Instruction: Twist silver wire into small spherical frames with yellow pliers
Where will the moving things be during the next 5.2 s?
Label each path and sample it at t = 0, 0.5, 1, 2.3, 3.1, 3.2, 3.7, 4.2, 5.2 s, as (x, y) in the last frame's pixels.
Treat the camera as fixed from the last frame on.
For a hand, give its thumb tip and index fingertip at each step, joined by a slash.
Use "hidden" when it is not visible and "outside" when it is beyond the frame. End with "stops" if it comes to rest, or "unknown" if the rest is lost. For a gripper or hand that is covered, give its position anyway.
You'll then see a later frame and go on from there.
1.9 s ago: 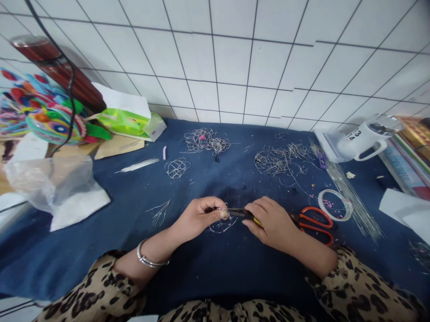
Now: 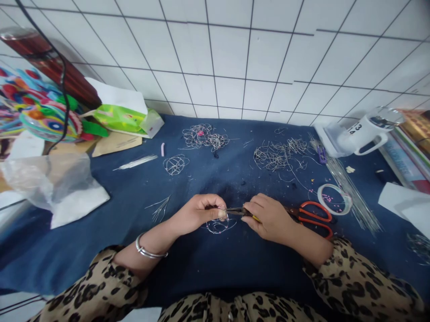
yellow-handled pliers: (245, 212) (245, 213) (245, 213) (242, 209) (236, 212) (236, 213) (244, 212) (248, 205) (241, 215)
silver wire sphere frame: (219, 222) (218, 224) (218, 223) (195, 283) (169, 245) (171, 245) (192, 242) (220, 204) (219, 213)
left hand: (226, 212)/(226, 215) (226, 213)/(226, 216) (226, 213)/(226, 215) (201, 271)/(203, 272) (169, 231)/(171, 233) (171, 230)/(173, 231) (198, 225)/(198, 226) (224, 195)/(223, 197) (221, 208)/(222, 207)
right hand: (245, 219)/(244, 211) (245, 219)/(245, 213) (245, 219)/(245, 212) (241, 215)/(242, 207) (237, 217)/(242, 216) (236, 219)/(242, 217) (243, 212)/(243, 221) (251, 204)/(245, 213) (244, 208)/(237, 221)

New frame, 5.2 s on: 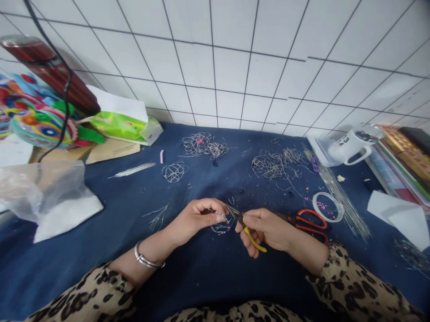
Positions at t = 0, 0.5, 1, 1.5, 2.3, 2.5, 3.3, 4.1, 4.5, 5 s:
yellow-handled pliers: (243, 224) (238, 220) (237, 221) (241, 217) (241, 219) (242, 217) (245, 212) stops
silver wire sphere frame: (221, 222) (222, 223) (216, 223) (211, 229) (212, 231) (214, 229) (222, 214) (218, 219) (215, 220) (224, 221)
left hand: (224, 217)/(224, 216) (226, 218)/(226, 218) (222, 215)/(221, 214) (216, 217)/(213, 219) (219, 221)/(217, 220) (221, 219)/(220, 218) (220, 208)/(218, 206) (219, 207)/(214, 207) (218, 206)/(218, 203) (225, 214)/(223, 212)
right hand: (245, 217)/(239, 230) (241, 214)/(234, 227) (239, 219)/(233, 231) (239, 223)/(237, 227) (236, 223)/(238, 228) (238, 221)/(239, 224) (244, 217)/(243, 219) stops

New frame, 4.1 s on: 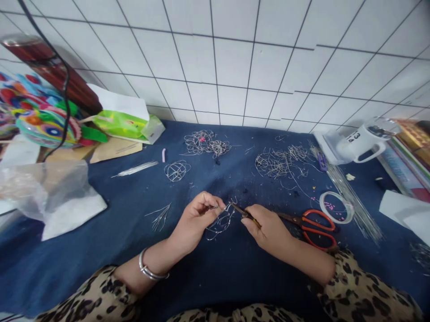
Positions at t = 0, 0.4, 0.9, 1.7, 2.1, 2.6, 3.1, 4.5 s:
silver wire sphere frame: (220, 221) (217, 222) (226, 222) stops
left hand: (221, 208)/(216, 208) (220, 207)/(220, 205) (227, 215)/(225, 213) (229, 219)/(225, 217) (229, 218)/(225, 216) (229, 219)/(232, 219) (228, 220)/(229, 221) (227, 218)/(225, 219)

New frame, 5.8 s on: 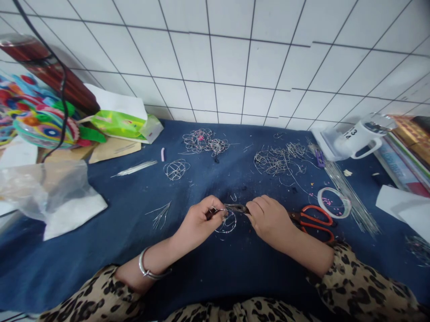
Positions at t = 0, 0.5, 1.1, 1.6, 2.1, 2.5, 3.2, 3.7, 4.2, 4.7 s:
right hand: (249, 213)/(248, 211) (247, 213)/(249, 212) (247, 214)/(248, 214) (244, 216)/(246, 215) (243, 216)/(245, 215) (249, 215)/(250, 208) (248, 216)/(251, 210) (249, 216)/(249, 206) (246, 216)/(252, 213) (243, 219)/(251, 216)

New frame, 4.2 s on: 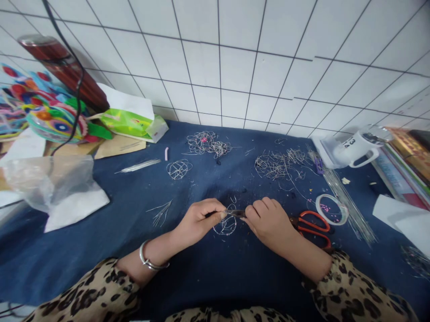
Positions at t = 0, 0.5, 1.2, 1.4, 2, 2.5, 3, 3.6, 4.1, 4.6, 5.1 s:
yellow-handled pliers: (245, 215) (245, 214) (247, 213) (253, 209) (254, 211) (250, 214) (249, 212) (252, 212) (249, 213) (248, 214) (246, 215)
right hand: (246, 218)/(251, 214) (242, 220)/(250, 218) (247, 220)/(252, 215) (253, 215)/(257, 211) (253, 216)/(256, 211) (246, 220)/(250, 226) (246, 218)/(249, 227) (250, 217)/(249, 218) (248, 220)/(250, 213) stops

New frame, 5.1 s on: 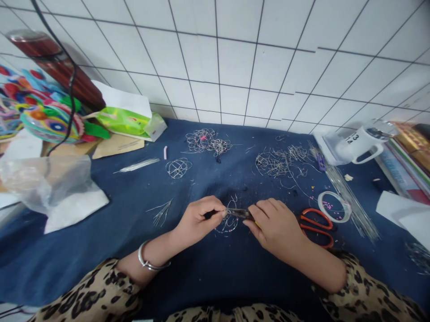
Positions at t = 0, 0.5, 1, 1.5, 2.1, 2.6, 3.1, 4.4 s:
silver wire sphere frame: (226, 219) (226, 219) (226, 222) (224, 226) (224, 227) (224, 227) (228, 217) (221, 233)
right hand: (249, 222)/(250, 210) (248, 223)/(250, 214) (247, 222)/(249, 218) (246, 224)/(248, 219) (244, 225)/(246, 220) (245, 223)/(248, 218) (247, 221)/(250, 216) (247, 220)/(247, 212)

